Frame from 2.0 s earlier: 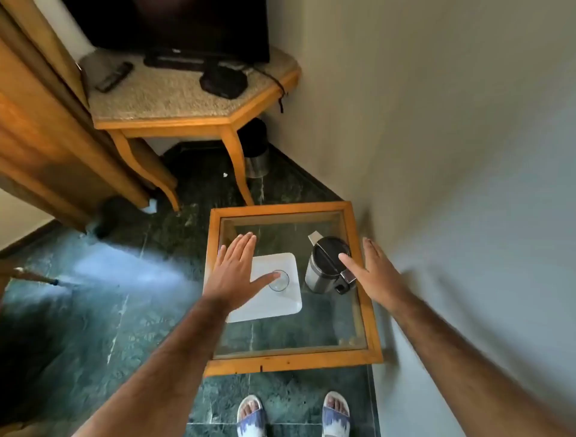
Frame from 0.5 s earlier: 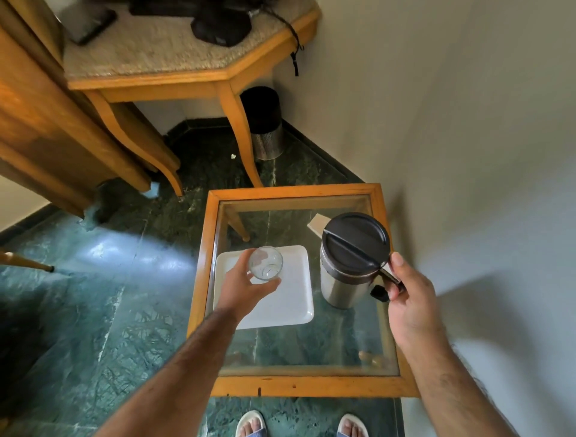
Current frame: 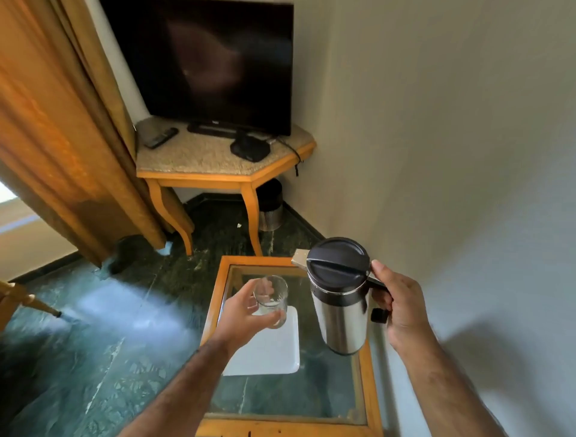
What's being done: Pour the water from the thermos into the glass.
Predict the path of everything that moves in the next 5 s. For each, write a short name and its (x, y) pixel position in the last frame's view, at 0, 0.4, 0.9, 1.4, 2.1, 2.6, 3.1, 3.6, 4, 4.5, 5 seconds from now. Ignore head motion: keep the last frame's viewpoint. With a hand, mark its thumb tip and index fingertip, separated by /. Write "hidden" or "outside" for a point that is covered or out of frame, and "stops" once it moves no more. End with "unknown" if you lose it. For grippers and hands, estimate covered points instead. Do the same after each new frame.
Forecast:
clear drinking glass: (272, 301) (264, 283) (236, 278) (224, 263) (216, 260) (216, 260) (219, 266) (218, 269) (216, 269) (217, 270) (222, 269)
steel thermos with black lid: (340, 294) (345, 296) (359, 264) (360, 229) (340, 199) (351, 187) (347, 182) (342, 168) (331, 164) stops
left hand: (286, 313)/(272, 284) (279, 294)/(263, 255) (262, 298)/(241, 250) (256, 278)/(234, 226) (249, 271)/(230, 218) (250, 274)/(230, 223) (250, 279)/(229, 225) (246, 285)/(228, 235) (247, 282)/(224, 233) (245, 281)/(224, 231) (250, 282)/(228, 233)
right hand: (374, 266)/(382, 296) (368, 221)/(417, 258) (341, 145)/(420, 183) (306, 98)/(395, 135) (251, 89)/(318, 138) (247, 100)/(352, 118) (235, 93)/(332, 124) (208, 77)/(327, 112) (194, 62)/(304, 109) (181, 67)/(315, 111) (192, 84)/(329, 95)

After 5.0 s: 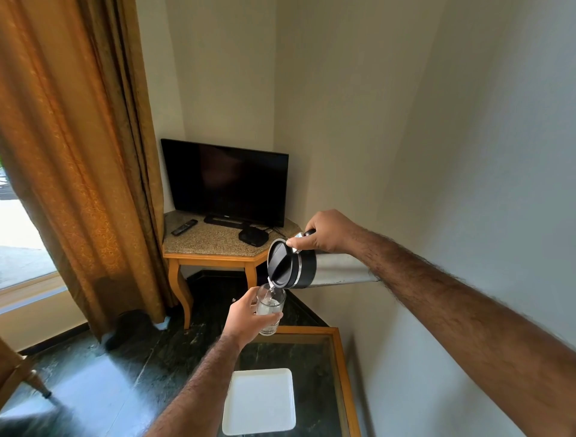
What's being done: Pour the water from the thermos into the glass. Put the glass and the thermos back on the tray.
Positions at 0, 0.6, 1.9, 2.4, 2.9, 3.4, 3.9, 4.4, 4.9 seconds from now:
clear drinking glass: (270, 309) (270, 308) (270, 305) (270, 307) (270, 308) (270, 310) (270, 324) (274, 356) (272, 380)
steel thermos with black lid: (321, 266) (322, 265) (321, 261) (319, 264) (318, 267) (320, 290) (316, 315) (324, 335) (320, 358)
left hand: (283, 316)/(270, 292) (283, 314)/(270, 290) (284, 312)/(269, 288) (283, 314)/(268, 289) (283, 314)/(268, 290) (283, 317)/(269, 294) (282, 334)/(269, 314) (284, 369)/(274, 348) (283, 391)/(272, 371)
right hand: (285, 244)/(320, 246) (286, 244)/(321, 243) (285, 240)/(321, 240) (283, 244)/(318, 244) (286, 244)/(318, 250) (305, 251)/(333, 263) (338, 277)/(334, 302) (349, 329)/(342, 329) (343, 358)/(339, 351)

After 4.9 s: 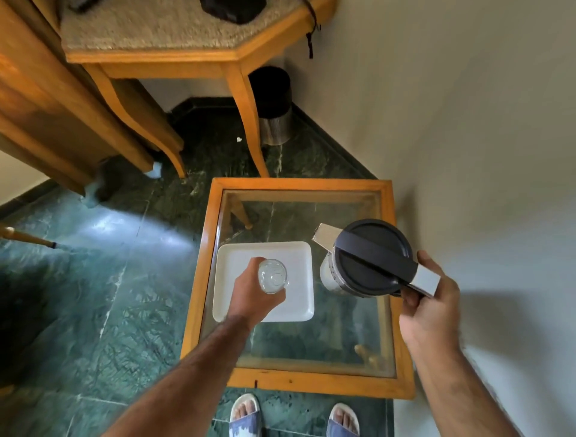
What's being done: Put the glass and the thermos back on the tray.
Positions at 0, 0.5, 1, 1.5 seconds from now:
clear drinking glass: (272, 277) (278, 281) (280, 282) (284, 280)
steel thermos with black lid: (364, 260) (365, 266) (358, 272) (360, 275)
right hand: (418, 263)/(415, 257) (408, 269)/(406, 262) (399, 272)/(400, 271) (400, 273)/(396, 276)

